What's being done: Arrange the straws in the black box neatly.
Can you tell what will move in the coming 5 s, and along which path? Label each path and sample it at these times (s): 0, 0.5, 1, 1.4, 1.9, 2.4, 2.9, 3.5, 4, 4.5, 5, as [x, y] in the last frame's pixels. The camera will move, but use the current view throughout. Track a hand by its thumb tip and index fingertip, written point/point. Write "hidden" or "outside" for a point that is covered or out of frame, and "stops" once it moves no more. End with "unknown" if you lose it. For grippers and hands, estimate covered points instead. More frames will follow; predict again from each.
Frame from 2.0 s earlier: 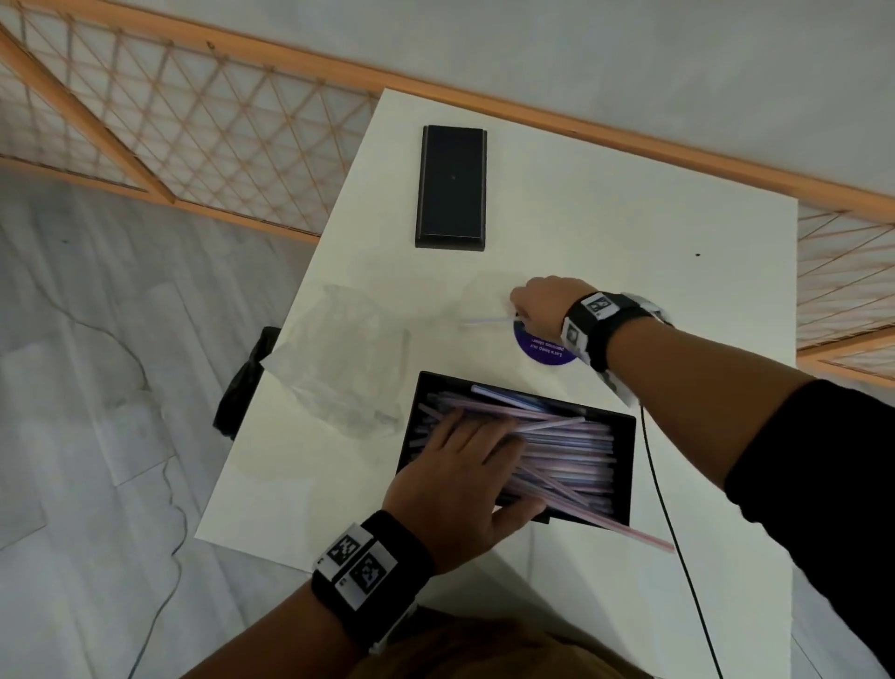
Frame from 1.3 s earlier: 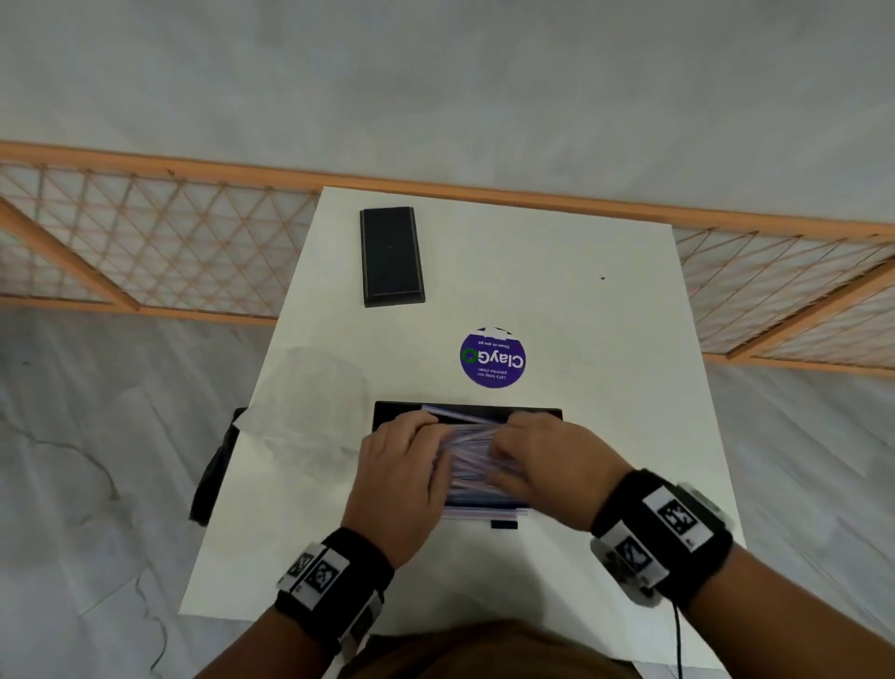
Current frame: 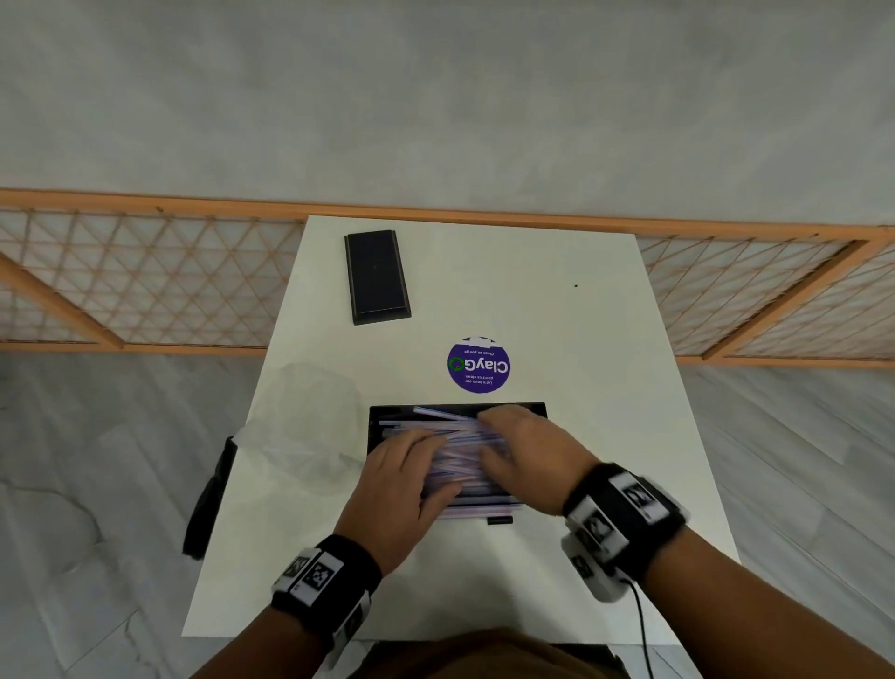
bunch of pastel straws: [457, 454] [454, 460] [452, 463] [456, 469] [453, 460] [457, 461] [450, 454] [454, 457] [463, 457] [469, 449] [489, 432]
black straw box: [459, 459] [459, 459] [459, 459] [459, 459] [459, 459] [459, 459] [459, 459] [459, 459] [459, 459] [459, 459] [483, 438]
single pale striped straw: hidden hidden hidden hidden [461, 388] [463, 393] [402, 403] hidden hidden hidden hidden
left hand: [456, 481]/[442, 442] [456, 483]/[438, 429] [457, 481]/[433, 426] [463, 486]/[433, 419] [458, 480]/[438, 438] [478, 414]/[463, 359] [368, 393]/[359, 399] [417, 470]/[434, 462] [436, 466]/[439, 433] [461, 494]/[452, 462] [467, 446]/[466, 448]
right hand: [485, 451]/[484, 439] [439, 469]/[461, 467] [423, 472]/[452, 458] [421, 492]/[437, 459] [444, 461]/[445, 437] [476, 468]/[493, 462] [499, 472]/[511, 462] [446, 505]/[459, 451] [448, 501]/[443, 455] [509, 495]/[516, 496] [504, 519]/[495, 519]

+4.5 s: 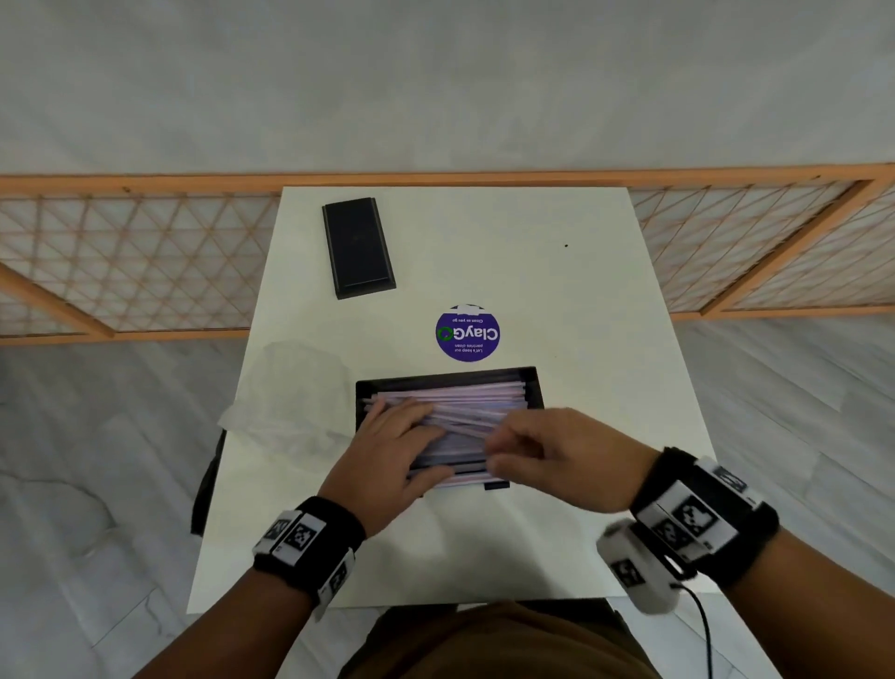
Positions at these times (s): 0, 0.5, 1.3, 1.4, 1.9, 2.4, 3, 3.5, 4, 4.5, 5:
bunch of pastel straws: [450, 420] [471, 401] [471, 399] [470, 398] [457, 404] [452, 407] [459, 405] stops
black straw box: [450, 426] [472, 407] stops
few pastel straws: [464, 480] [464, 480] [480, 469] [493, 466] [515, 357] hidden hidden hidden hidden hidden hidden
left hand: [450, 465]/[441, 433] [453, 417]/[454, 418] [446, 416]/[450, 413] [441, 408]/[448, 403] [377, 377]/[386, 356] [390, 404]/[400, 389] [384, 423]/[401, 407] [452, 429]/[435, 383] [454, 432]/[434, 387] [459, 432]/[432, 378] [443, 425]/[432, 410]
right hand: [493, 464]/[502, 465] [497, 485]/[489, 486] [474, 469]/[481, 476] [498, 462]/[510, 469] [508, 344]/[516, 360] [442, 393]/[449, 373] [505, 386]/[495, 378] [485, 391]/[512, 384] [490, 384]/[510, 384] [503, 387]/[505, 375] [486, 408]/[494, 408]

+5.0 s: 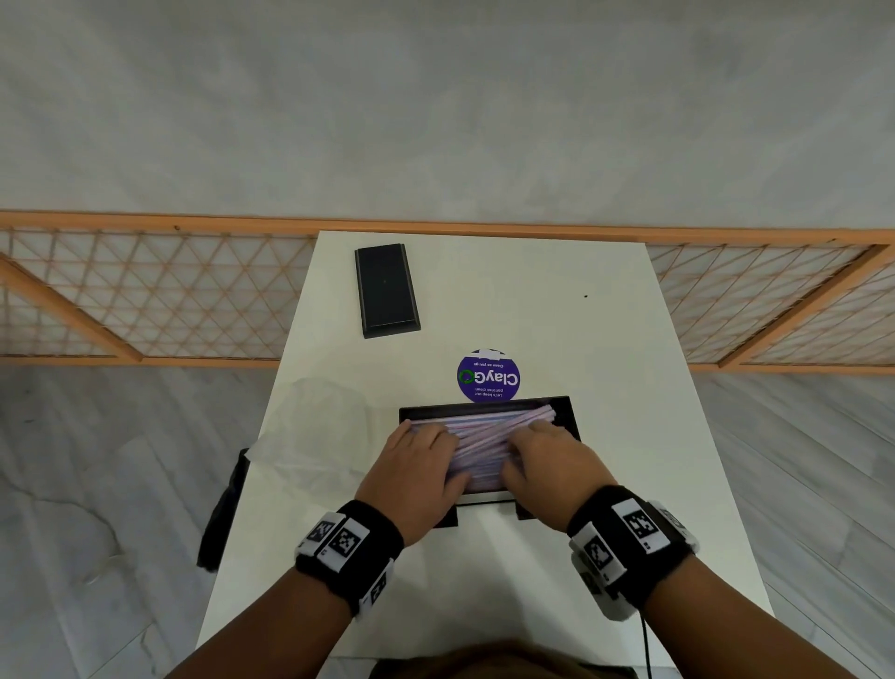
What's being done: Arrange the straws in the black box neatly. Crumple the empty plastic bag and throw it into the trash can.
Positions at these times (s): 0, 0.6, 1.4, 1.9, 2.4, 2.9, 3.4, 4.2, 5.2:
clear plastic bag: [315, 437] [315, 437] [315, 437] [315, 437] [315, 437] [349, 447] [356, 471] [735, 582] [659, 647]
left hand: [466, 470]/[455, 454] [471, 472]/[477, 463] [485, 491]/[476, 496] [485, 480]/[474, 492] [310, 475]/[324, 404] [348, 474]/[337, 478] [321, 425]/[338, 436] outside/[772, 542] [692, 613]/[661, 507]
right hand: [509, 455]/[516, 455] [519, 456]/[512, 451] [506, 471]/[520, 484] [520, 545]/[513, 535] [563, 616]/[566, 599] [559, 628]/[567, 619] [515, 583]/[507, 540] [670, 457]/[678, 465] [692, 615]/[571, 572]

